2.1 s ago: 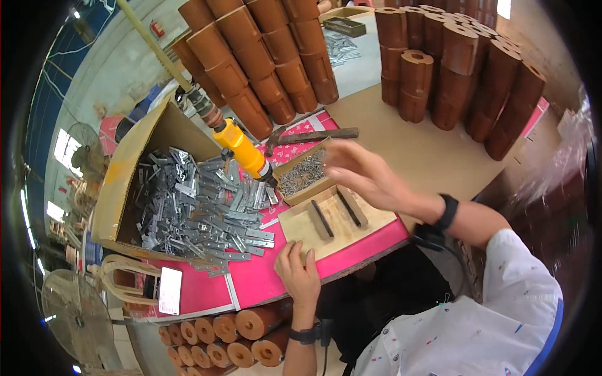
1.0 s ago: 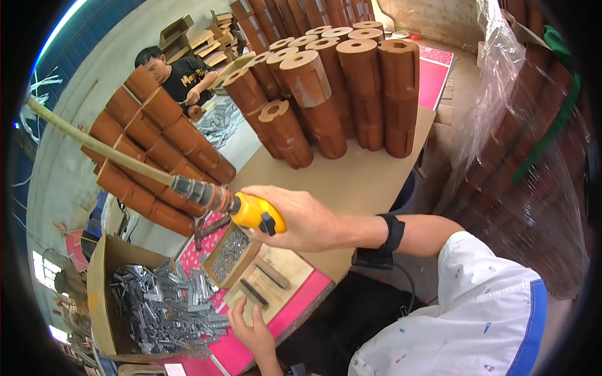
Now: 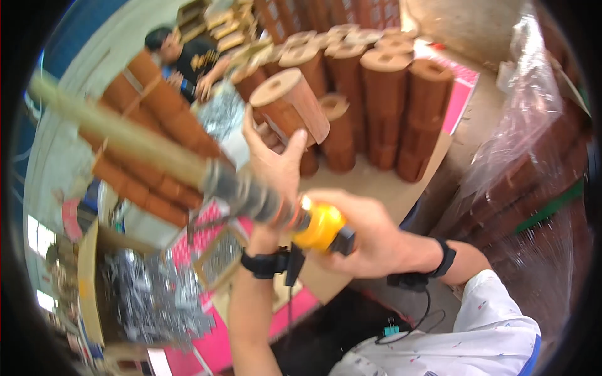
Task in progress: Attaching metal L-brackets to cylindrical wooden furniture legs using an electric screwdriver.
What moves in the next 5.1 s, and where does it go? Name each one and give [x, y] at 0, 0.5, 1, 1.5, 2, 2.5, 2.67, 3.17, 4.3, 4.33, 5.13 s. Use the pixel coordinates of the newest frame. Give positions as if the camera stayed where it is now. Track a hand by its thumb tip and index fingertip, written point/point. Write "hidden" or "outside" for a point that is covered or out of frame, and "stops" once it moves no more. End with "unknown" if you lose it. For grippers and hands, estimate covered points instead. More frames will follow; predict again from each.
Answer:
yellow power screwdriver: [322, 227] [239, 268] [232, 266] [239, 266] [244, 267] [249, 267] [253, 263] [249, 267] [242, 270] [241, 271] [236, 273]
brown cylindrical wooden leg: [291, 108] [238, 299] [243, 294] [243, 290] [242, 292] [242, 292] [242, 292] [242, 292] [245, 291] stops
metal L-bracket: hidden hidden hidden hidden hidden hidden [192, 300] [173, 304] [229, 303] [231, 303] [239, 299]
left hand: [300, 135]/[253, 108] [237, 307]/[222, 295] [255, 303]/[217, 283] [263, 308]/[222, 273] [244, 303]/[211, 279] [200, 302]/[184, 298] [194, 302]/[182, 299] [172, 309]/[168, 303] [246, 313]/[226, 292] [247, 313]/[228, 291] [257, 311]/[237, 291]
right hand: [312, 253]/[302, 198] [238, 291]/[225, 260] [229, 287]/[218, 253] [235, 287]/[223, 256] [241, 285]/[232, 260] [244, 287]/[234, 256] [246, 285]/[236, 253] [246, 288]/[236, 260] [239, 291]/[230, 261] [238, 291]/[229, 262] [238, 295]/[224, 266]

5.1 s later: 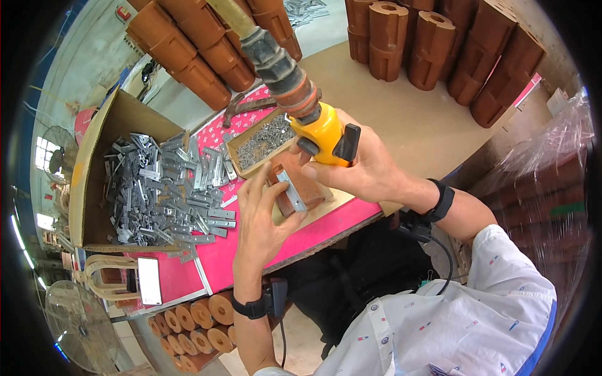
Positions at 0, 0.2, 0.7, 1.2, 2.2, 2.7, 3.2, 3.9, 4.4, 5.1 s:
yellow power screwdriver: [323, 136] [322, 137] [317, 134] [320, 123] [350, 110] [348, 108] [311, 99] [263, 94] [228, 85] [222, 93]
small screw: hidden hidden hidden hidden hidden [257, 131] [239, 182] [272, 210] [283, 193] [288, 189]
left hand: [300, 216]/[282, 184] [302, 210]/[275, 169] [311, 210]/[269, 160] [256, 173]/[245, 155] [270, 144]/[268, 142] [252, 136]/[252, 131] [231, 186]/[231, 177] [269, 212]/[267, 202] [285, 197]/[271, 179] [288, 194]/[277, 177]
right hand: [308, 174]/[299, 131] [307, 174]/[299, 131] [303, 170]/[295, 126] [307, 152]/[300, 118] [330, 133]/[318, 96] [325, 132]/[315, 99] [286, 134]/[282, 95] [241, 131]/[248, 100] [205, 134]/[219, 97] [202, 140]/[207, 113]

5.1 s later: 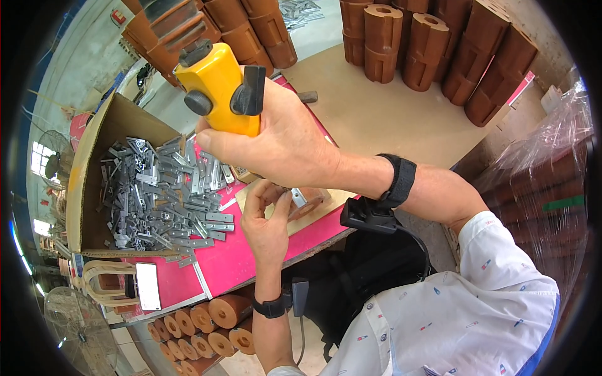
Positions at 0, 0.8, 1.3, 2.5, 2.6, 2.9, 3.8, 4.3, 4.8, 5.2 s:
yellow power screwdriver: [224, 94] [216, 100] [215, 104] [241, 107] [247, 103] [254, 107] [266, 102] [271, 100] [276, 96] [269, 102]
brown cylindrical wooden leg: [301, 199] [301, 199] [301, 199] [294, 190] [295, 187] [294, 194] stops
metal L-bracket: [298, 196] [298, 196] [298, 196] [290, 191] [289, 187] [293, 192] stops
left hand: [287, 195]/[276, 179] [278, 177]/[269, 171] [281, 178]/[269, 174] [314, 212]/[267, 166] [316, 211]/[267, 163] [253, 156]/[252, 149] [270, 142]/[270, 145] [264, 137]/[264, 137] stops
right hand: [204, 141]/[208, 114] [207, 138]/[216, 98] [208, 143]/[216, 99] [223, 147]/[226, 107] [225, 144]/[228, 109] [236, 129]/[232, 116] [242, 125]/[237, 86] [252, 119]/[243, 82] [254, 114]/[250, 76] [246, 122]/[242, 114]

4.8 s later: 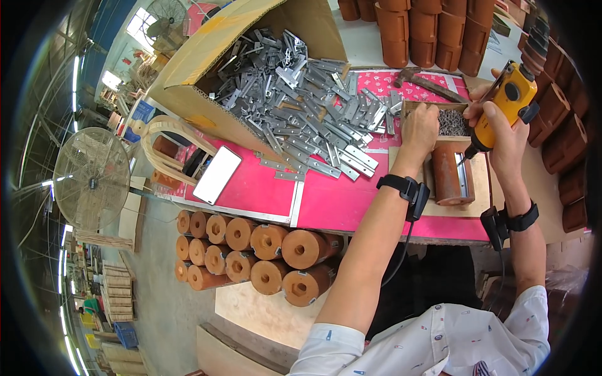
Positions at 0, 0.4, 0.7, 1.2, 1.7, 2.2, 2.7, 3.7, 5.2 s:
yellow power screwdriver: [504, 103] [505, 105] [483, 89] [489, 73] [512, 87] [507, 82] [503, 81] [495, 81] [494, 98]
brown cylindrical wooden leg: [452, 173] [452, 173] [452, 173] [452, 173] [452, 173] [452, 173] [452, 173] [452, 173] [437, 191]
metal L-bracket: [462, 175] [462, 175] [462, 175] [462, 175] [462, 175] [462, 175] [462, 175] [462, 175] [439, 191]
small screw: hidden hidden hidden [427, 178] [448, 185] [450, 183] [448, 181] hidden hidden
left hand: [435, 117]/[434, 115] [433, 117]/[434, 114] [418, 109]/[418, 104] [426, 180]/[423, 161] [444, 189]/[443, 167] [445, 184]/[446, 169] [443, 182]/[444, 169] [447, 177]/[443, 162] [439, 201]/[434, 157]
right hand: [487, 103]/[487, 71] [483, 103]/[479, 94] [459, 105]/[467, 82] [476, 95]/[479, 68] [501, 118]/[495, 97] [497, 114]/[498, 84] [493, 114]/[494, 86] [481, 113]/[488, 86] [475, 125]/[495, 88]

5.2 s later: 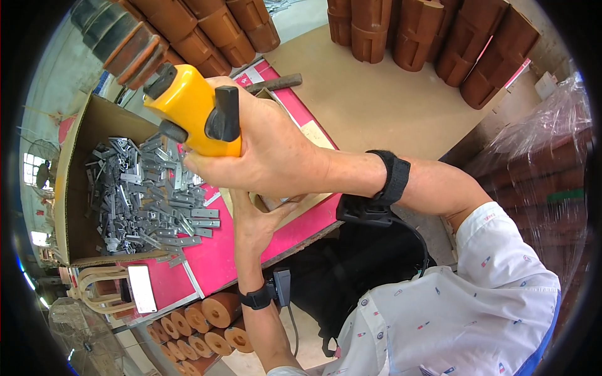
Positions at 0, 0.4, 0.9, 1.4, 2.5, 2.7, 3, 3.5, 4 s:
yellow power screwdriver: [198, 113] [188, 119] [202, 119] [204, 88] [287, 98] [299, 103] [305, 109] [326, 101] [326, 99]
brown cylindrical wooden leg: [276, 200] [273, 206] [271, 203] [291, 190] [277, 177] stops
metal L-bracket: [274, 201] [272, 206] [271, 203] [285, 189] hidden hidden hidden hidden hidden
metal L-bracket: hidden hidden hidden hidden hidden hidden hidden [181, 170] [211, 178]
left hand: [291, 202]/[257, 169] [301, 200]/[273, 173] [297, 202]/[273, 174] [290, 209]/[259, 156] [286, 211]/[243, 158] [248, 192]/[222, 159] [207, 175]/[201, 169] [208, 177]/[201, 177] [232, 185]/[218, 171]
right hand: [193, 167]/[193, 102] [190, 176]/[186, 109] [200, 174]/[198, 109] [201, 149]/[198, 85] [267, 138]/[264, 102] [277, 134]/[273, 98] [285, 139]/[279, 110] [301, 126]/[299, 106] [303, 124]/[299, 104]

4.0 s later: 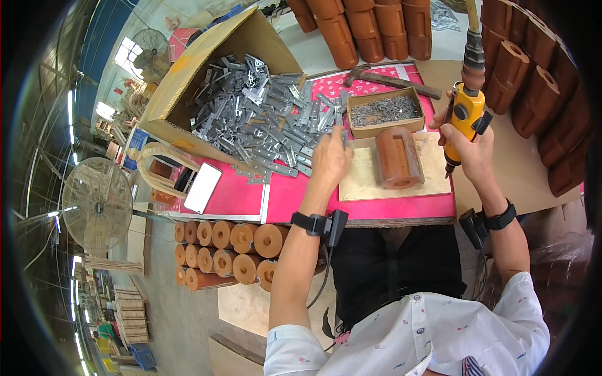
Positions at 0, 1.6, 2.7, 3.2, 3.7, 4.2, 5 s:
yellow power screwdriver: [466, 118] [441, 108] [442, 88] [441, 84] [441, 73] [421, 51] [405, 47]
brown cylindrical wooden leg: [398, 158] [412, 157] [419, 157] stops
metal L-bracket: [341, 130] [413, 157] stops
small screw: hidden hidden hidden [374, 111] [362, 130] [383, 164] [394, 163]
left hand: [348, 147]/[341, 130] [395, 184]/[393, 149] [384, 122]/[380, 117] [373, 112]/[370, 108] [360, 130]/[357, 127] [381, 168]/[382, 158] [392, 168]/[387, 147]
right hand: [443, 125]/[446, 110] [423, 127]/[427, 95] [424, 106]/[429, 78] [423, 103]/[429, 74] [424, 95]/[427, 72] [401, 78]/[408, 60] [384, 76]/[393, 62]

